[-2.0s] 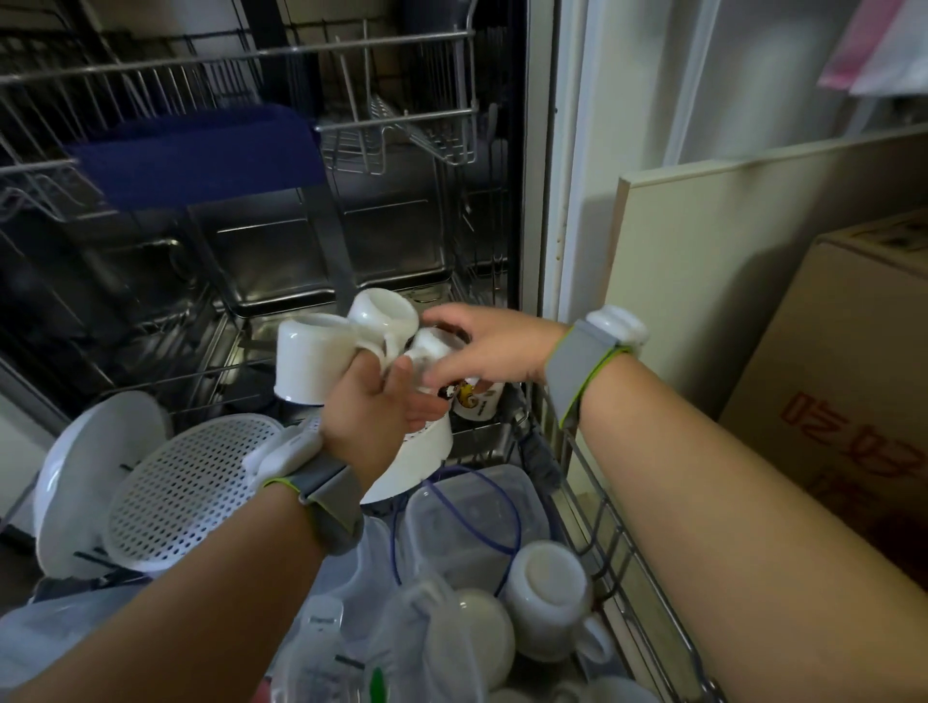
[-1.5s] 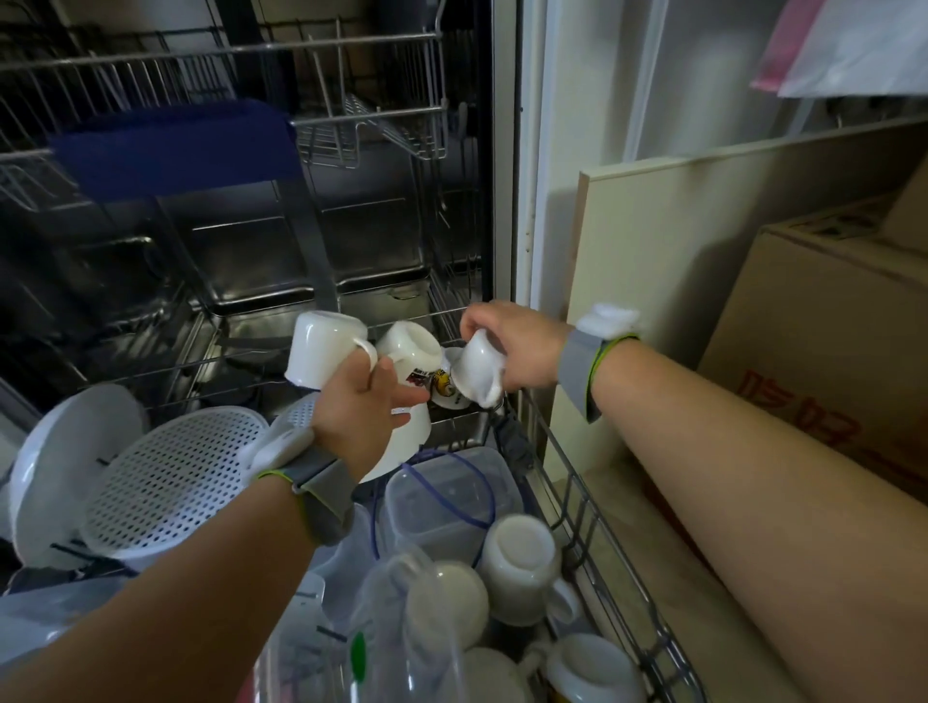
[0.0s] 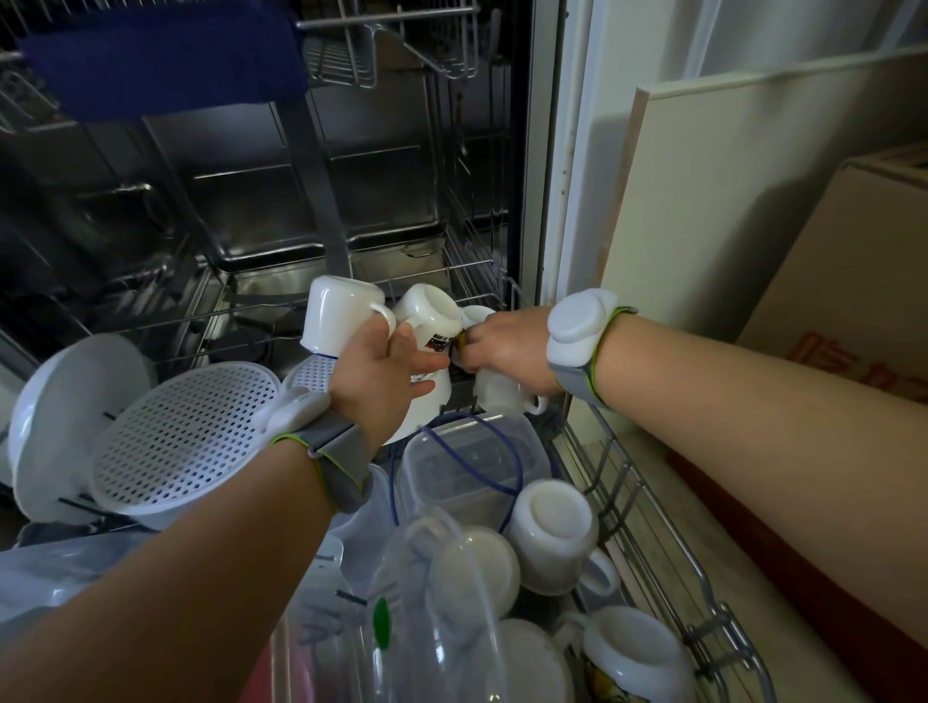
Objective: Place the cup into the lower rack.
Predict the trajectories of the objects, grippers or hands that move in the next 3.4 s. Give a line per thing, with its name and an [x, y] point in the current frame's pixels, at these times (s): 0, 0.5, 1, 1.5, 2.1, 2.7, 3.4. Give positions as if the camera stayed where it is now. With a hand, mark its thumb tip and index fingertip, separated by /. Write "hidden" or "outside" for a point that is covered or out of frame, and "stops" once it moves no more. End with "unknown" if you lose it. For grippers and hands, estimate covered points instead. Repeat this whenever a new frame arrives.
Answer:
small white cup with red and black picture: [428, 319] [425, 320] [397, 295] [158, 312] outside outside [371, 309]
small white cup with thin dark rim: [342, 316] [340, 318] [306, 301] [67, 333] outside outside [294, 317]
deep white perforated steamer basket: [373, 396] [373, 396] [373, 396] [331, 390] [154, 403] [143, 432] [164, 413]
left hand: [407, 321]/[412, 331] [403, 325]/[408, 335] [366, 300]/[376, 318] [183, 324]/[198, 339] outside/[17, 298] [17, 327]/[55, 342] [341, 310]/[359, 322]
right hand: [488, 370]/[461, 360] [479, 368]/[462, 366] [456, 324]/[441, 293] [357, 422]/[353, 392] [208, 433]/[163, 386] [231, 374]/[195, 344] [360, 299]/[380, 273]

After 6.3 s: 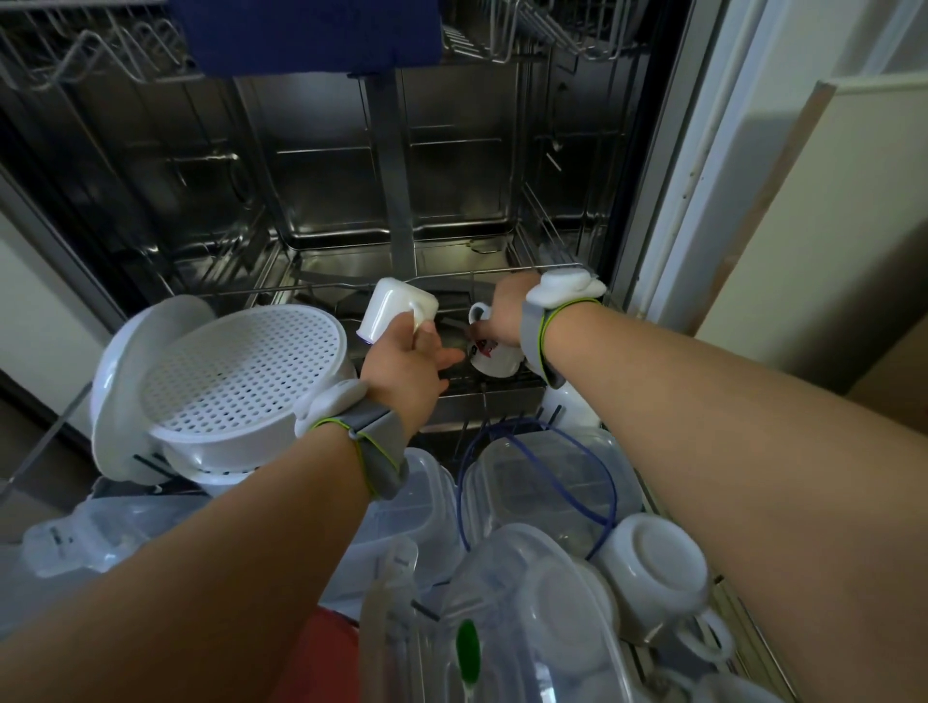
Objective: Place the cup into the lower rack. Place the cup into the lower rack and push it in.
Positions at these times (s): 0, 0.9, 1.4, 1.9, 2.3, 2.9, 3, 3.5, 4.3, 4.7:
small white cup with thin dark rim: [396, 312] [486, 276] [537, 336] [529, 375] [515, 390] [508, 409] [508, 410] [495, 394] stops
left hand: [426, 320]/[437, 325] [459, 286]/[455, 278] [511, 414]/[539, 407] [483, 434]/[528, 424] [463, 462]/[494, 450] [454, 457]/[477, 440] [457, 461]/[476, 436] [467, 450]/[479, 415] unknown
right hand: [475, 328]/[505, 327] [498, 314]/[478, 246] [556, 363]/[520, 300] [552, 396]/[499, 343] [541, 406]/[487, 358] [502, 415]/[479, 366] [500, 417]/[476, 371] [503, 409]/[500, 363] unknown

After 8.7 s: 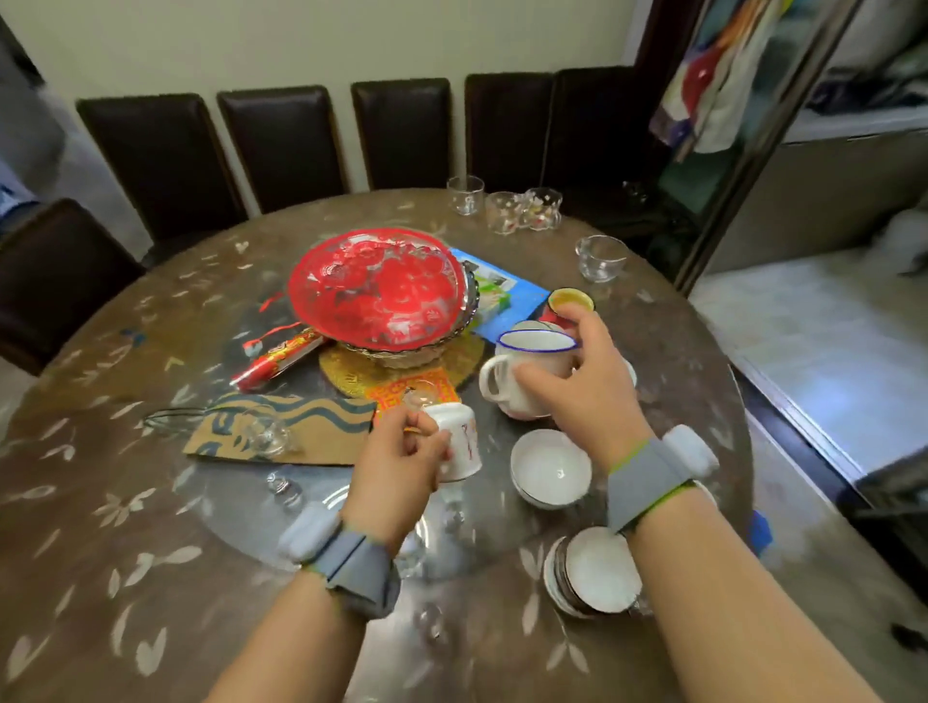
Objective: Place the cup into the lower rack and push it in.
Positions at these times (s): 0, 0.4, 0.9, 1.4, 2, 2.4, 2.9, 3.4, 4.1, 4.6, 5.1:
white cup with blue rim: [532, 370] outside hidden hidden hidden hidden hidden hidden hidden hidden hidden
white cup with red lettering and cartoon: [451, 441] [899, 578] outside hidden hidden hidden hidden hidden hidden hidden hidden
left hand: [450, 435]/[444, 436] outside unknown
right hand: [524, 373]/[554, 312] outside unknown

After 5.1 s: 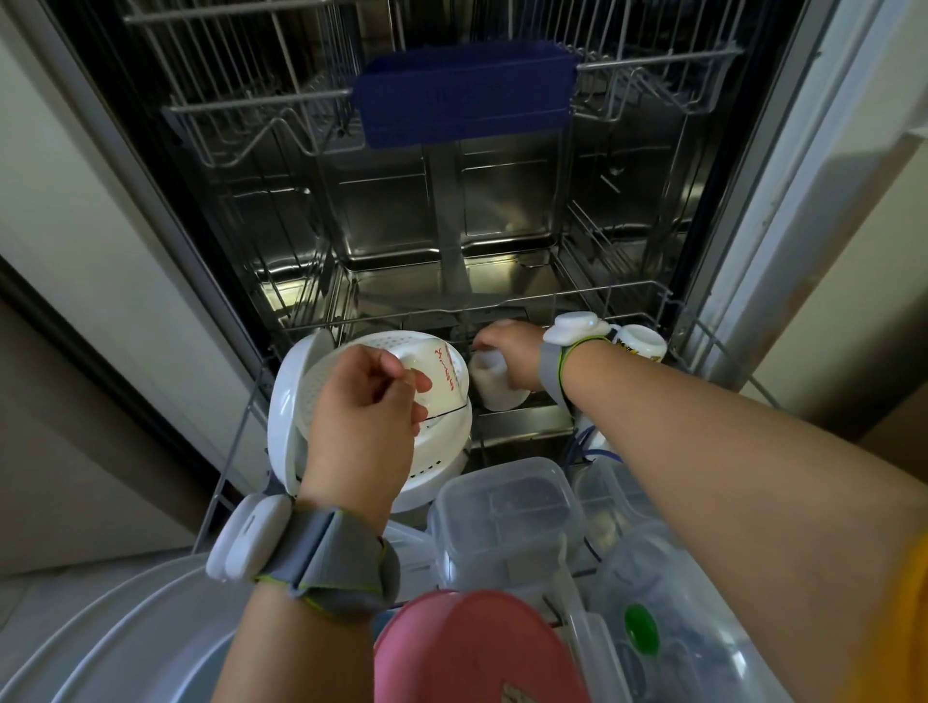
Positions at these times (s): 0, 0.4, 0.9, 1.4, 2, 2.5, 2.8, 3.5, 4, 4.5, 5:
white cup with red lettering and cartoon: [435, 378] [456, 381] [488, 385] [528, 413] [519, 415] [522, 428] [515, 417] [514, 426] [516, 446] [515, 448] hidden
round white lid: [293, 404] [293, 404] [293, 404] [293, 404] [293, 404] [293, 404] [293, 404] [293, 404] [293, 404] [293, 404] [311, 373]
left hand: [399, 379]/[404, 374] [421, 379]/[429, 374] [443, 381]/[445, 369] [458, 394]/[473, 376] [443, 394]/[455, 383] [443, 395]/[448, 385] [446, 396]/[450, 387] [442, 394]/[446, 387] [442, 397]/[444, 388] [366, 417]/[367, 410] [323, 456]/[301, 395]
right hand: [505, 371]/[478, 346] [513, 347]/[486, 333] [480, 368]/[456, 337] [496, 412]/[503, 374] [468, 394]/[508, 381] [482, 390]/[507, 387] [474, 380]/[512, 377] [468, 395]/[501, 386] [493, 436]/[510, 420] [384, 330]/[376, 324] [323, 372]/[321, 361]

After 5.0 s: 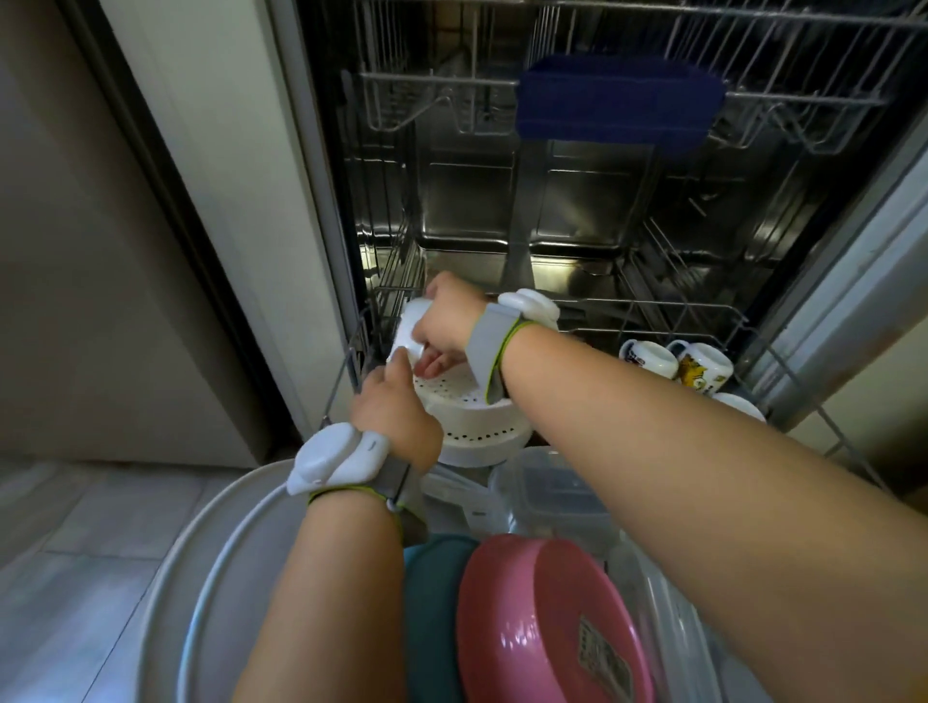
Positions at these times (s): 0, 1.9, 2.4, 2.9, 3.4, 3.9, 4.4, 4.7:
deep white perforated steamer basket: [471, 387] [471, 387] [483, 359] [482, 333] [618, 394] [634, 433] [642, 433] [649, 426]
round white lid: [410, 332] [454, 380] stops
clear plastic container lid with clips: [464, 499] [464, 499] [465, 497] [463, 492] [458, 498] [460, 502] [468, 475] [479, 455]
left hand: [418, 405]/[403, 349] [379, 467]/[381, 471] [432, 482]/[434, 462] [461, 475]/[460, 452] [466, 490]/[474, 462] [465, 495]/[474, 481] [463, 443]/[480, 434] [452, 409]/[483, 413]
right hand: [428, 332]/[428, 322] [438, 480]/[463, 476] [495, 397]/[480, 366] [490, 390]/[470, 379] [624, 442]/[591, 436] [640, 471]/[645, 482] [610, 448]/[608, 456] [571, 493]/[536, 460]

